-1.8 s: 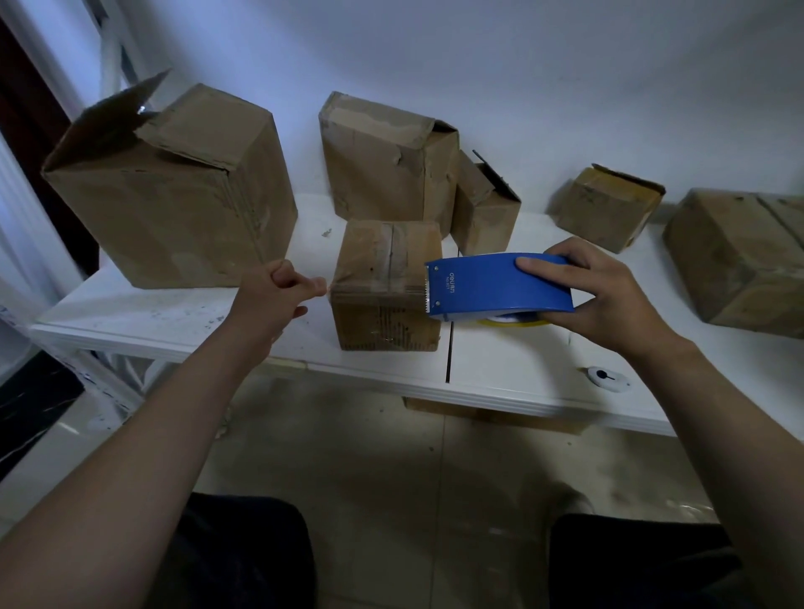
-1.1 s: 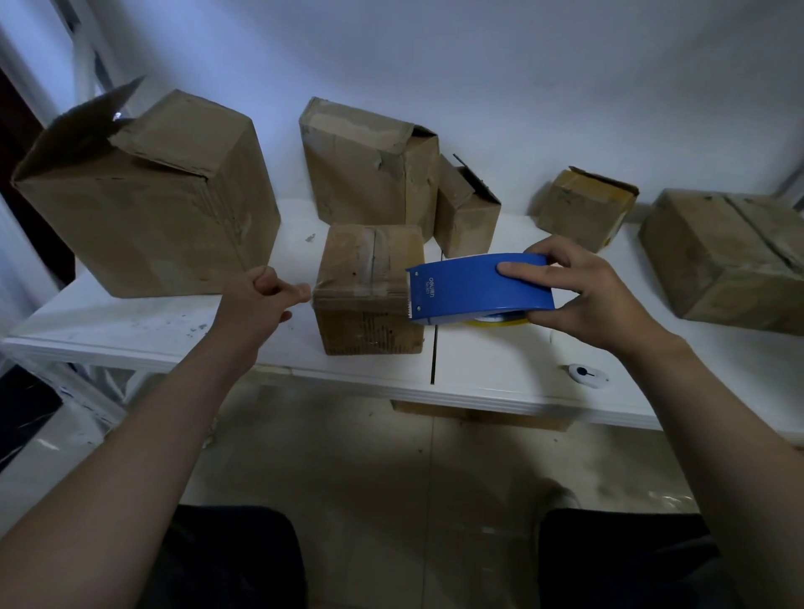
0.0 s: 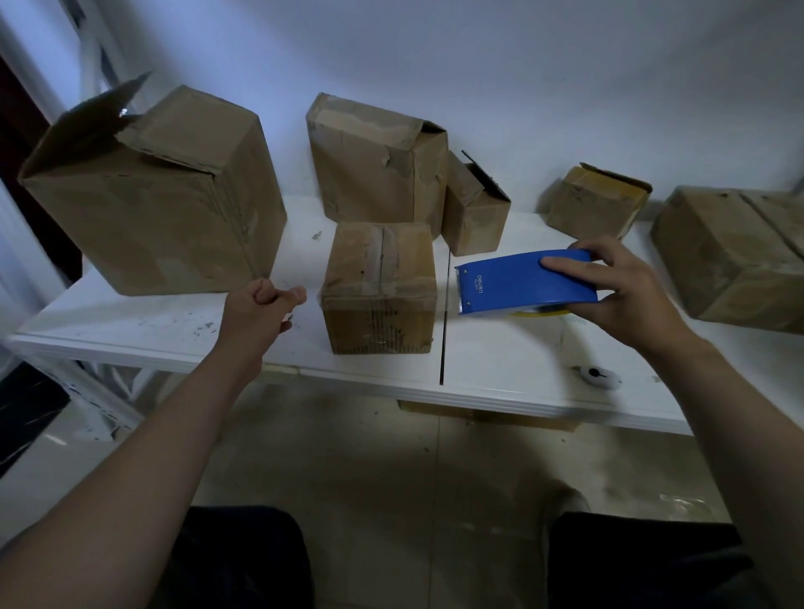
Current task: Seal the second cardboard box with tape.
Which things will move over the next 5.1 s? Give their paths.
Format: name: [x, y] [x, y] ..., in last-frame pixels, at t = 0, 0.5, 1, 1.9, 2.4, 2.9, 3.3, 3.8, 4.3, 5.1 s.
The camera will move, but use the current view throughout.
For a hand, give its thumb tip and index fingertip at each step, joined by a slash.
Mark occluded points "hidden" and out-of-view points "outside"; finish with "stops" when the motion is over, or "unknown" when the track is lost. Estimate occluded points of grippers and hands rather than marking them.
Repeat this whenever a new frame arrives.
blue tape dispenser with yellowish tape roll: [526, 285] [506, 290] [498, 292] [499, 293] [492, 296] [487, 298] [485, 298] [478, 301] [440, 316] [455, 316]
cube-shaped taped cardboard box: [379, 288] [379, 288] [379, 288] [378, 283] [379, 285] [373, 284] [370, 282] [370, 281] [328, 291] [330, 293]
left hand: [299, 290]/[287, 297] [311, 294]/[283, 310] [322, 294]/[314, 317] [430, 308]/[404, 264] [351, 264]/[324, 239] [428, 293]/[391, 242] [394, 297]/[360, 232] [327, 259]/[346, 266] [362, 278]/[350, 248] [384, 287]/[358, 257]
right hand: [557, 301]/[547, 253] [533, 307]/[517, 264] [526, 310]/[509, 268] [529, 311]/[514, 269] [521, 315]/[505, 272] [515, 318]/[500, 274] [514, 319]/[501, 275] [503, 323]/[493, 278] [473, 338]/[453, 291] [486, 332]/[463, 282]

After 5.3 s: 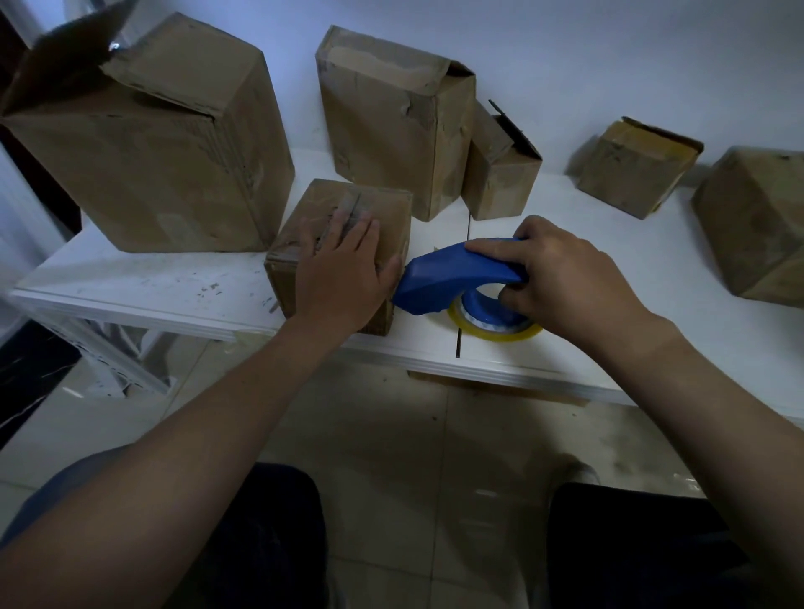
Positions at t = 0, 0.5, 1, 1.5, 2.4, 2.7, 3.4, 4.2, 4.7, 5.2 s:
blue tape dispenser with yellowish tape roll: [471, 286] [483, 303] [518, 284] [520, 285] [490, 282] [490, 282] [490, 282] [490, 282] [490, 282] [507, 286]
cube-shaped taped cardboard box: [342, 256] [341, 256] [340, 255] [341, 254] [378, 261] [379, 260] [371, 252] [346, 265] [355, 273] [383, 244]
left hand: [398, 248]/[372, 217] [404, 256]/[374, 218] [400, 265]/[374, 215] [420, 271]/[378, 216] [367, 241]/[342, 226] [335, 238]/[334, 233] [331, 232]/[312, 242] [289, 289]/[346, 251] [381, 307]/[378, 263] [370, 256]/[385, 228]
right hand: [495, 285]/[465, 234] [489, 281]/[452, 250] [544, 297]/[532, 272] [523, 284]/[540, 253] [374, 238]/[378, 207] [397, 240]/[407, 207] [417, 240]/[433, 212] [406, 225]/[399, 199] [402, 242]/[411, 263] [499, 245]/[480, 237]

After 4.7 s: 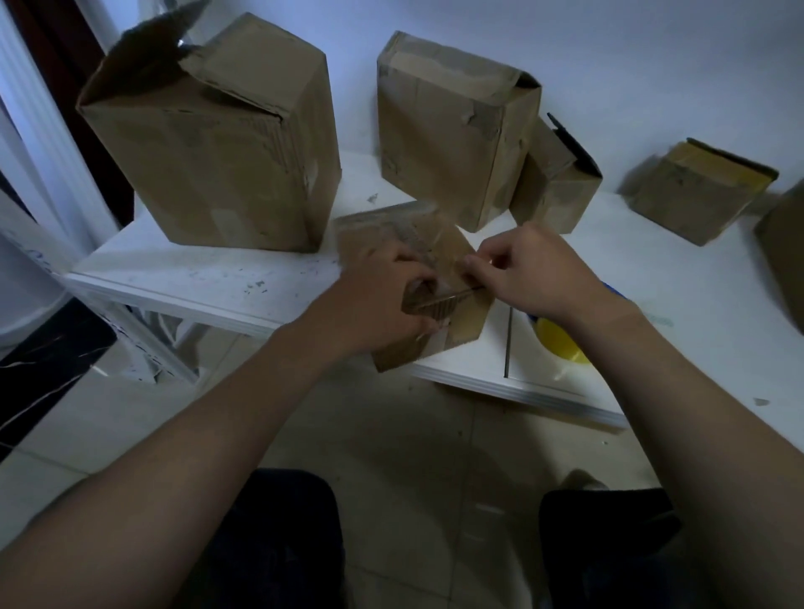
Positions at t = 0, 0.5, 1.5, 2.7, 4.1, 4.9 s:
blue tape dispenser with yellowish tape roll: [572, 324] [582, 311] [642, 251] [601, 241] [604, 265] [610, 265]
cube-shaped taped cardboard box: [415, 284] [441, 255] stops
left hand: [438, 321]/[435, 275] [426, 267]/[443, 240] [519, 204]/[514, 247] [466, 241]/[465, 237] [382, 228]/[385, 238] [356, 233]/[355, 244]
right hand: [465, 256]/[471, 278] [562, 266]/[541, 255] [626, 277]/[661, 241] [610, 261]/[611, 193] [617, 290]/[610, 227] [627, 289]/[623, 238]

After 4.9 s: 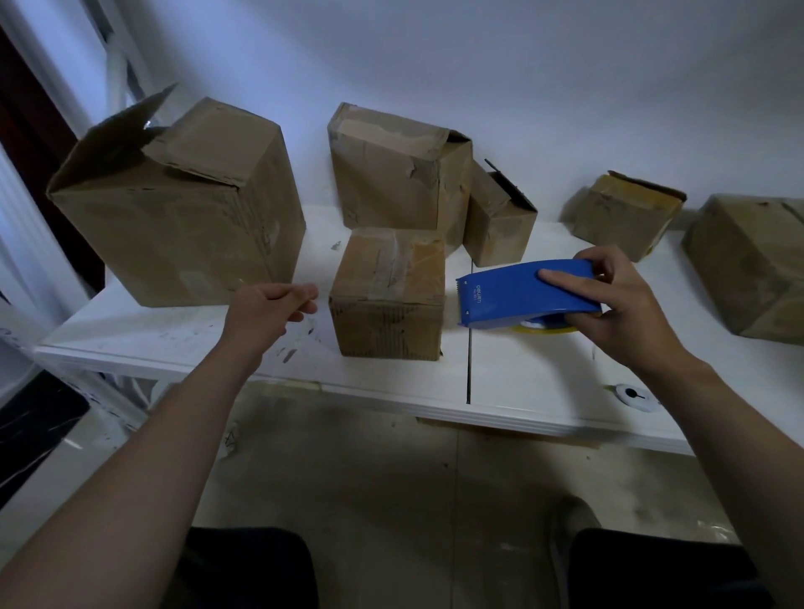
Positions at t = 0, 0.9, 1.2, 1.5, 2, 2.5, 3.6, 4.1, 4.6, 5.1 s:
blue tape dispenser with yellowish tape roll: [530, 294] [512, 306] [508, 305] [505, 309] [508, 307] [503, 310] [502, 316] [498, 319] [469, 324] [495, 313]
cube-shaped taped cardboard box: [388, 294] [388, 294] [388, 294] [386, 289] [390, 291] [391, 291] [392, 291] [390, 291] [365, 291] [365, 291]
left hand: [313, 284]/[314, 294] [329, 295]/[330, 321] [378, 302]/[393, 278] [459, 332]/[432, 286] [388, 277]/[353, 253] [412, 272]/[390, 241] [395, 312]/[362, 243] [341, 268]/[365, 284] [408, 280]/[379, 254] [411, 281]/[376, 255]
right hand: [561, 311]/[546, 267] [543, 322]/[519, 280] [538, 321]/[514, 281] [535, 326]/[514, 284] [539, 325]/[519, 284] [536, 328]/[514, 286] [537, 339]/[516, 291] [531, 342]/[510, 294] [501, 347]/[479, 297] [529, 331]/[507, 286]

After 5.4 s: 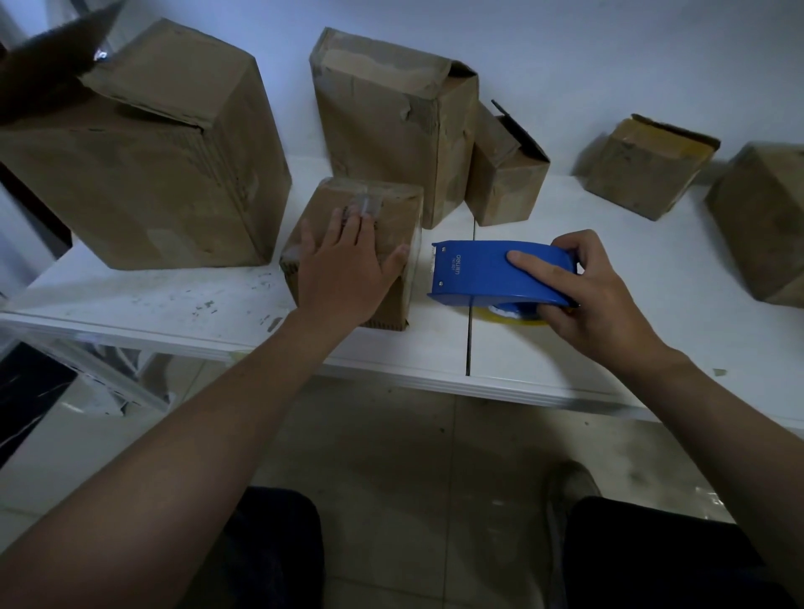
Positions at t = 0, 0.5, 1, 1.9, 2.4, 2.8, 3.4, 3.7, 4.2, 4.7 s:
blue tape dispenser with yellowish tape roll: [504, 276] [512, 282] [484, 285] [535, 289] [541, 297] stops
cube-shaped taped cardboard box: [356, 252] [355, 252] [354, 252] [354, 251] [356, 252] [372, 262] [371, 261] [374, 261] [375, 260] [453, 191]
left hand: [404, 242]/[367, 210] [411, 244]/[365, 208] [421, 260]/[366, 207] [419, 267]/[366, 210] [344, 225]/[319, 209] [350, 257]/[336, 232] [335, 252]/[319, 238] [325, 252]/[334, 249] [365, 271]/[356, 267] [435, 252]/[404, 223]
right hand: [540, 298]/[516, 247] [550, 297]/[521, 248] [506, 267]/[472, 226] [556, 291]/[569, 273] [489, 267]/[506, 232] [371, 271]/[365, 241] [398, 249]/[406, 209] [410, 240]/[419, 222] [405, 240]/[410, 269] [485, 262]/[502, 236]

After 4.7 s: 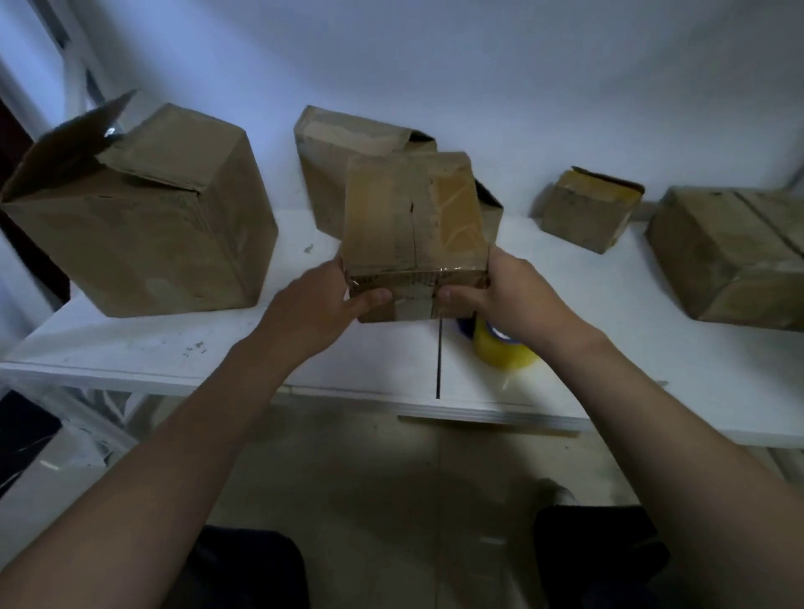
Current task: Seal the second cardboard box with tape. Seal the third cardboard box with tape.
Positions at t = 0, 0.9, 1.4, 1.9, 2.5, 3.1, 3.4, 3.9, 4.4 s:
cube-shaped taped cardboard box: [413, 236] [648, 269] [653, 274] [646, 277] stops
small open cardboard box with yellow-taped flaps: [590, 210] [590, 210] [590, 210] [590, 210] [584, 204] [582, 198] [570, 160] [415, 261] [349, 315]
left hand: [395, 286]/[373, 264] [614, 285]/[593, 271] [636, 293]/[604, 288] [556, 218]/[538, 171] [542, 209]/[532, 177] [539, 192]/[527, 160] [537, 174]/[513, 115] [422, 267]/[360, 187] [336, 328]/[306, 242]
right hand: [441, 293]/[455, 271] [696, 304]/[709, 297] [725, 297]/[704, 263] [608, 215]/[618, 196] [591, 212]/[606, 191] [610, 170]/[601, 167] [612, 131]/[603, 130] [442, 223]/[441, 220] [361, 285]/[357, 284]

